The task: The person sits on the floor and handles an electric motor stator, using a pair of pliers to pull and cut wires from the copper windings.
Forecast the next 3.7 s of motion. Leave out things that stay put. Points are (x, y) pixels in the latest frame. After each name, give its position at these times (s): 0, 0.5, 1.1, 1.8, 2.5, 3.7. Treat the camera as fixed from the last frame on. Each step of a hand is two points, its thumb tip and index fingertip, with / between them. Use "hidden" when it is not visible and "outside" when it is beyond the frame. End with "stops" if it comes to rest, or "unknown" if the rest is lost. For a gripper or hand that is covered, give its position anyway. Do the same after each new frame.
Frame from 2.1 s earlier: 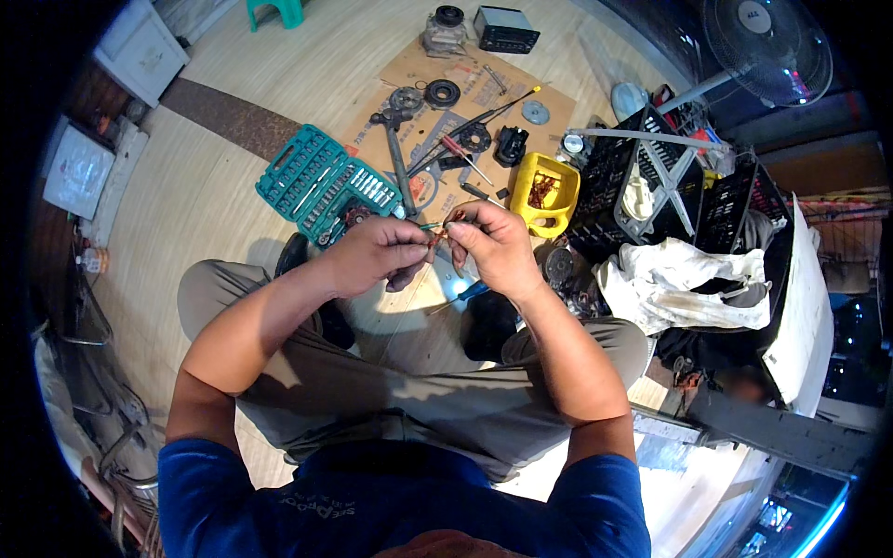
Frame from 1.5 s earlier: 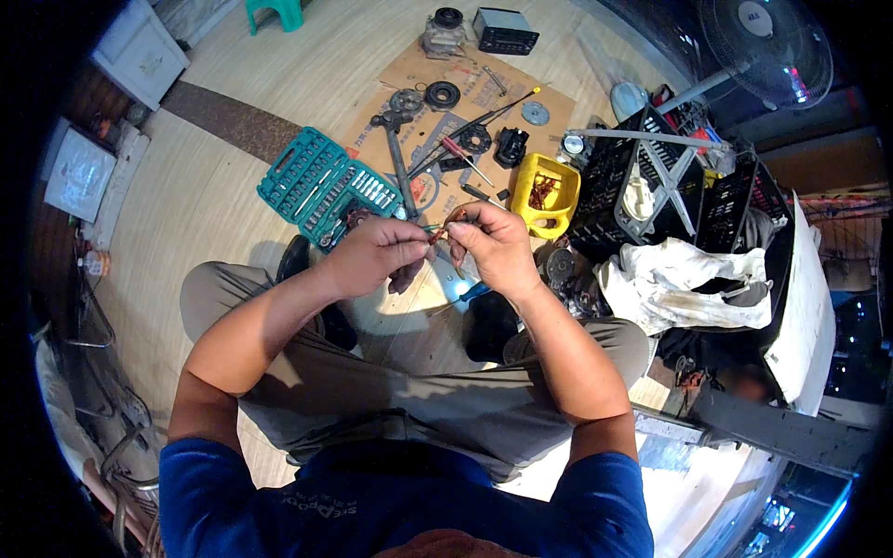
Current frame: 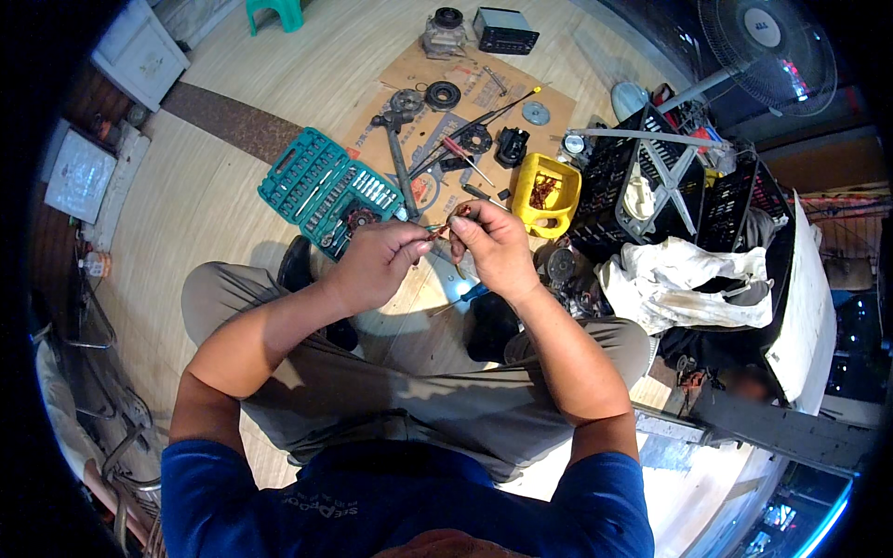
small copper wire bundle: (444, 230) (448, 230) (446, 234) (445, 217) (485, 197) hidden
left hand: (427, 244)/(424, 238) (429, 246)/(436, 259) (427, 245)/(433, 260) (413, 221)/(414, 225) (332, 134)/(340, 120) (212, 105)/(222, 93)
right hand: (453, 221)/(449, 223) (460, 221)/(450, 224) (452, 223)/(447, 223) (458, 216)/(450, 214) (493, 203)/(492, 200) (473, 260)/(480, 252)

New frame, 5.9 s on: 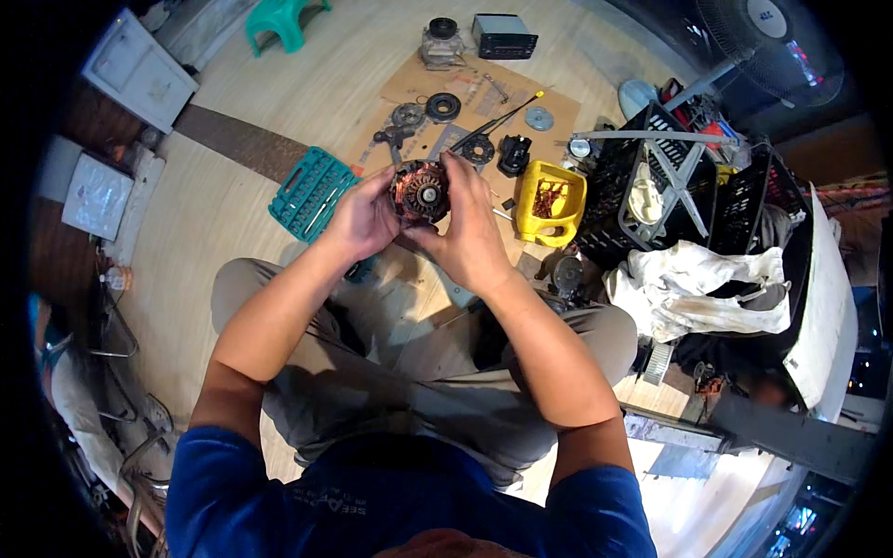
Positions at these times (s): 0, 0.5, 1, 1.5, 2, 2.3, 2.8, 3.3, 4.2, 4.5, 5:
left hand: (388, 167)/(421, 165) (381, 165)/(413, 160) (370, 168)/(412, 164) (380, 163)/(418, 158) (376, 162)/(411, 154) stops

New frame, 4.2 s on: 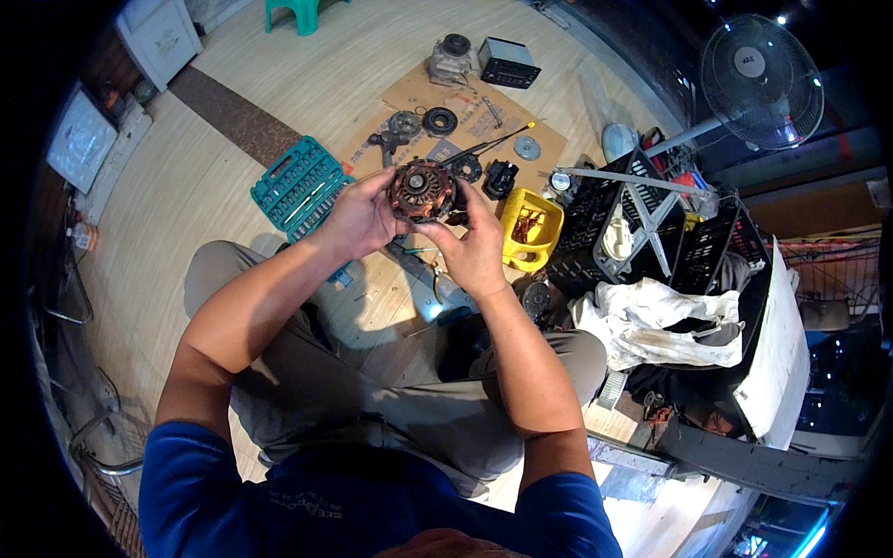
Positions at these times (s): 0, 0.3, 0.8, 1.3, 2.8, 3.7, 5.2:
motor stator with copper windings: (421, 191) (423, 189) (425, 187) (427, 201) (427, 218) (427, 203) (424, 202)
left hand: (391, 167)/(430, 172) (394, 167)/(430, 173) (389, 165)/(424, 170) (390, 178)/(418, 176) (401, 192)/(422, 184) (397, 180)/(424, 185) (393, 179)/(423, 180)
right hand: (419, 228)/(459, 179) (422, 226)/(461, 179) (425, 223)/(460, 179) (461, 203)/(458, 189) (452, 224)/(456, 203) (445, 218)/(452, 191) (448, 218)/(455, 185)

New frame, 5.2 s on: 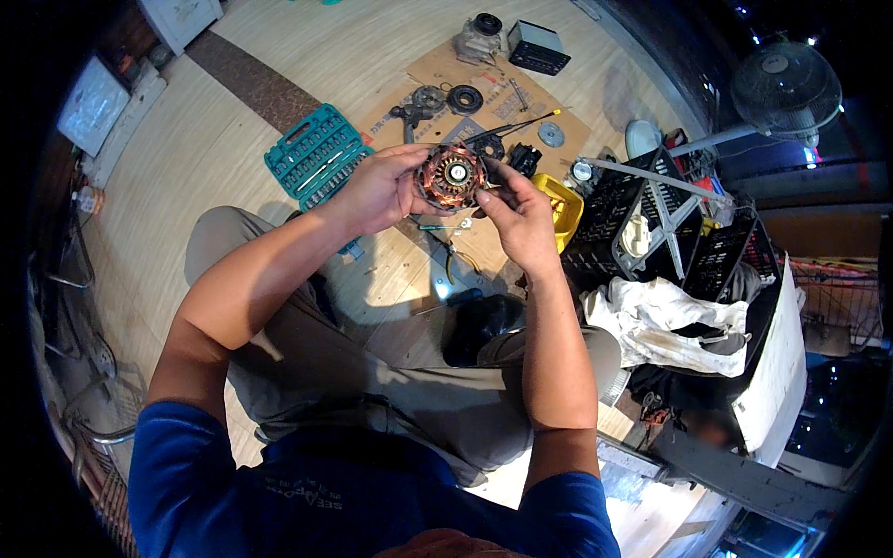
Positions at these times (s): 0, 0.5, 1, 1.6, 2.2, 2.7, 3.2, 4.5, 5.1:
motor stator with copper windings: (452, 177) (450, 178) (450, 177) (450, 178) (453, 177) (455, 179) (456, 179) (470, 177) (468, 179)
right hand: (476, 196)/(484, 163) (484, 192)/(485, 162) (485, 194)/(486, 164) (474, 201)/(483, 165) (464, 201)/(482, 160) (463, 200)/(483, 157) (467, 199)/(482, 159) (461, 220)/(504, 151) (462, 221)/(499, 152)

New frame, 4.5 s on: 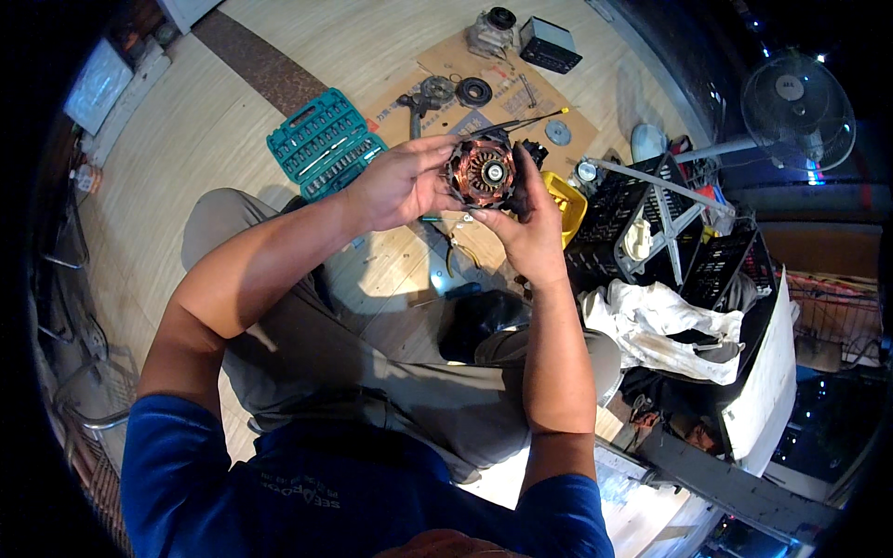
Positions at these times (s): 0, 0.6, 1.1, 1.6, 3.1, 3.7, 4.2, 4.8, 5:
motor stator with copper windings: (483, 172) (481, 173) (479, 176) (479, 179) (459, 153) (417, 136) (428, 131) (462, 128) (456, 142)
yellow-handled pliers: (455, 248) (455, 248) (455, 248) (455, 248) (455, 248) (447, 250) (455, 245) (545, 148) (496, 193)
left hand: (446, 145)/(474, 145) (448, 147)/(472, 140) (450, 151)/(470, 143) (452, 159)/(474, 143) (435, 153)/(468, 134) (387, 142)/(419, 119) (402, 132)/(429, 111) (430, 111)/(460, 98) (423, 121)/(457, 116)
right hand: (471, 215)/(518, 147) (472, 216)/(513, 149) (471, 220)/(506, 148) (468, 221)/(507, 148) (491, 247)/(509, 238) (448, 265)/(469, 254) (454, 256)/(469, 253) (543, 189)/(557, 158) (509, 227)/(535, 181)

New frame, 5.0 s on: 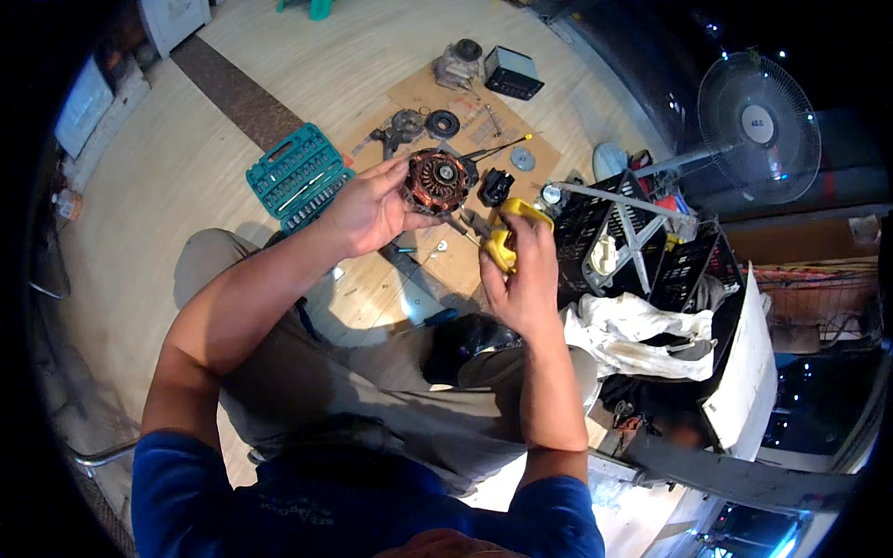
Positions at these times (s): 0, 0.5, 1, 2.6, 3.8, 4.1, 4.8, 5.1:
motor stator with copper windings: (437, 181) (438, 182) (436, 184) (438, 185) (435, 186) (436, 189) (453, 212) (453, 217)
yellow-handled pliers: (487, 236) (513, 245) (501, 243) (507, 249) (495, 248) (504, 248) (514, 257) (517, 258)
left hand: (407, 164)/(436, 157) (412, 174)/(433, 150) (414, 182)/(433, 150) (413, 181)/(438, 146) (416, 185)/(439, 150) (405, 166)/(439, 156) (428, 194)/(455, 181) (427, 197)/(454, 182)
right hand: (487, 256)/(508, 214) (473, 245)/(500, 198) (472, 245)/(498, 196) (467, 251)/(495, 204) (456, 249)/(492, 209) (460, 250)/(490, 217) (456, 238)/(499, 210) (455, 241)/(497, 211)

